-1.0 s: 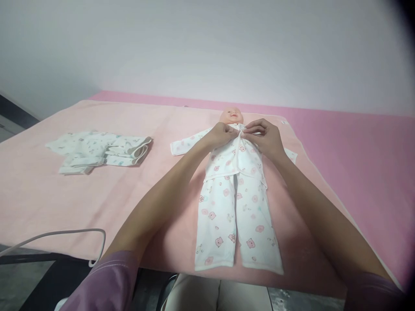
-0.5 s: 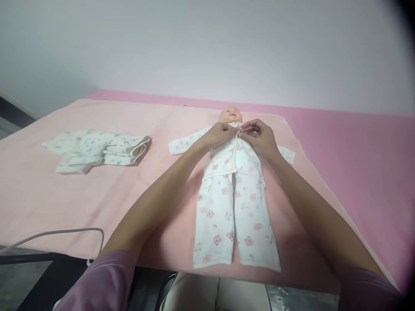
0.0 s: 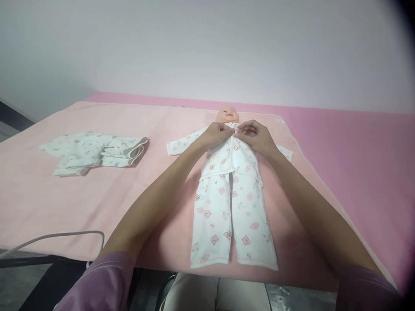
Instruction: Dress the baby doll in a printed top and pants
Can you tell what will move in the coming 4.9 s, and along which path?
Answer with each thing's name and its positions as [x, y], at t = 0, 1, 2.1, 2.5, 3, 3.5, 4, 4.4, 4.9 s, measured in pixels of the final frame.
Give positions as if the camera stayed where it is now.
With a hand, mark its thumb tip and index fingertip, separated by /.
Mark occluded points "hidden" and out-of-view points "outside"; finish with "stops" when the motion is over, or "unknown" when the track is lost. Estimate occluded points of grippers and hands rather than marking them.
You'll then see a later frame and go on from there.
left hand: [235, 130]/[223, 137] [231, 120]/[232, 124] [230, 124]/[230, 120] [229, 124]/[220, 121] [231, 133]/[217, 127] outside outside outside outside
right hand: [234, 137]/[240, 129] [231, 124]/[236, 122] [232, 124]/[235, 121] [232, 125]/[236, 123] [248, 134]/[251, 131] outside [245, 300]/[244, 286] [246, 298]/[244, 286] [248, 298]/[246, 286]

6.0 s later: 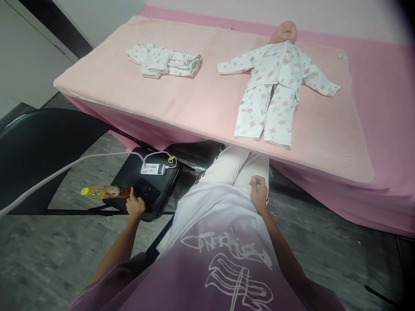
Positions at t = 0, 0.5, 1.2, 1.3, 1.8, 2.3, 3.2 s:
dark smartphone: [147, 192] [147, 192] [147, 191] [147, 191] [146, 192] [146, 192] [186, 172]
left hand: [140, 197]/[131, 189] [140, 197]/[131, 189] [146, 192]/[133, 190] [149, 192]/[133, 190] [154, 193]/[135, 190] [152, 189]/[133, 197] [196, 183]/[182, 177]
right hand: [254, 179]/[253, 178] [254, 180]/[253, 178] [255, 180]/[253, 178] [255, 179]/[253, 178] [255, 180]/[253, 178] [255, 179]/[253, 178] [208, 168]/[209, 162]

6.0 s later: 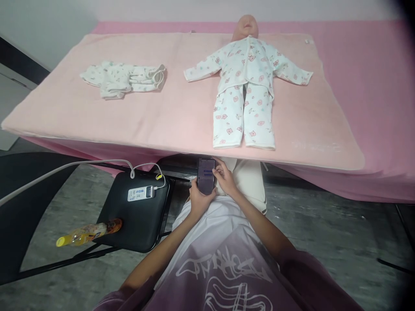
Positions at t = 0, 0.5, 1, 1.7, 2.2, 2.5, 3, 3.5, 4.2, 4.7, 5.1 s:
right hand: [213, 170]/[213, 158] [214, 170]/[213, 157] [214, 169]/[214, 157] [223, 167]/[224, 157] [222, 169]/[224, 159] [222, 169]/[224, 159] [225, 169]/[224, 159] [220, 169]/[224, 159] [222, 168]/[224, 160] [222, 161]/[225, 156] [222, 161]/[225, 155]

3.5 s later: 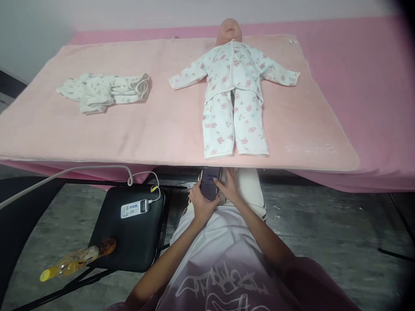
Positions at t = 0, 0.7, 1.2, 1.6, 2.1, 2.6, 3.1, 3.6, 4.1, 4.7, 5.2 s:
right hand: [216, 178]/[219, 166] [218, 176]/[219, 167] [217, 169]/[220, 162] [217, 169]/[220, 162] [219, 169]/[221, 161] [217, 170]/[219, 163] [217, 169]/[220, 162] [219, 177]/[222, 166] [215, 193]/[219, 171] [216, 188]/[218, 171] [213, 187]/[219, 167]

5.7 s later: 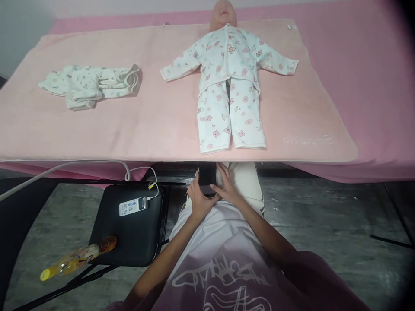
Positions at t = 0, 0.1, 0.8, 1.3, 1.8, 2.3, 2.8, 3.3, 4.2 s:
left hand: [216, 192]/[196, 171] [217, 191]/[196, 171] [217, 192]/[197, 172] [217, 192]/[197, 172] [216, 192]/[198, 171] [216, 192]/[197, 171] [218, 189]/[201, 168] [220, 189]/[200, 168] [224, 54]/[212, 60]
right hand: [211, 184]/[216, 163] [213, 182]/[217, 163] [209, 160]/[210, 150] [201, 160]/[206, 151] [213, 173]/[216, 162] [213, 169]/[218, 160] [220, 169]/[222, 162] [240, 181]/[240, 174] [226, 60]/[234, 60]

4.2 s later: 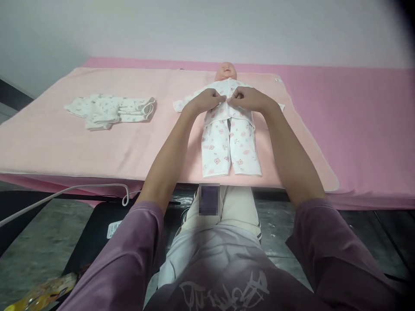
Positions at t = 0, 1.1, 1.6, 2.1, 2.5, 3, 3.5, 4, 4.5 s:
left hand: [228, 99]/[218, 102] [228, 99]/[224, 98] [228, 97]/[223, 97] [228, 87]/[221, 89] [229, 86]/[219, 88] [228, 82]/[218, 86] [227, 78]/[221, 79] [226, 77]/[220, 78] [228, 83]/[224, 83]
right hand: [229, 102]/[235, 103] [231, 100]/[236, 99] [231, 100]/[235, 100] [233, 85]/[238, 87] [228, 89]/[232, 92] [228, 88]/[234, 90] [230, 79]/[233, 81] [228, 79]/[233, 83] [237, 82]/[235, 82]

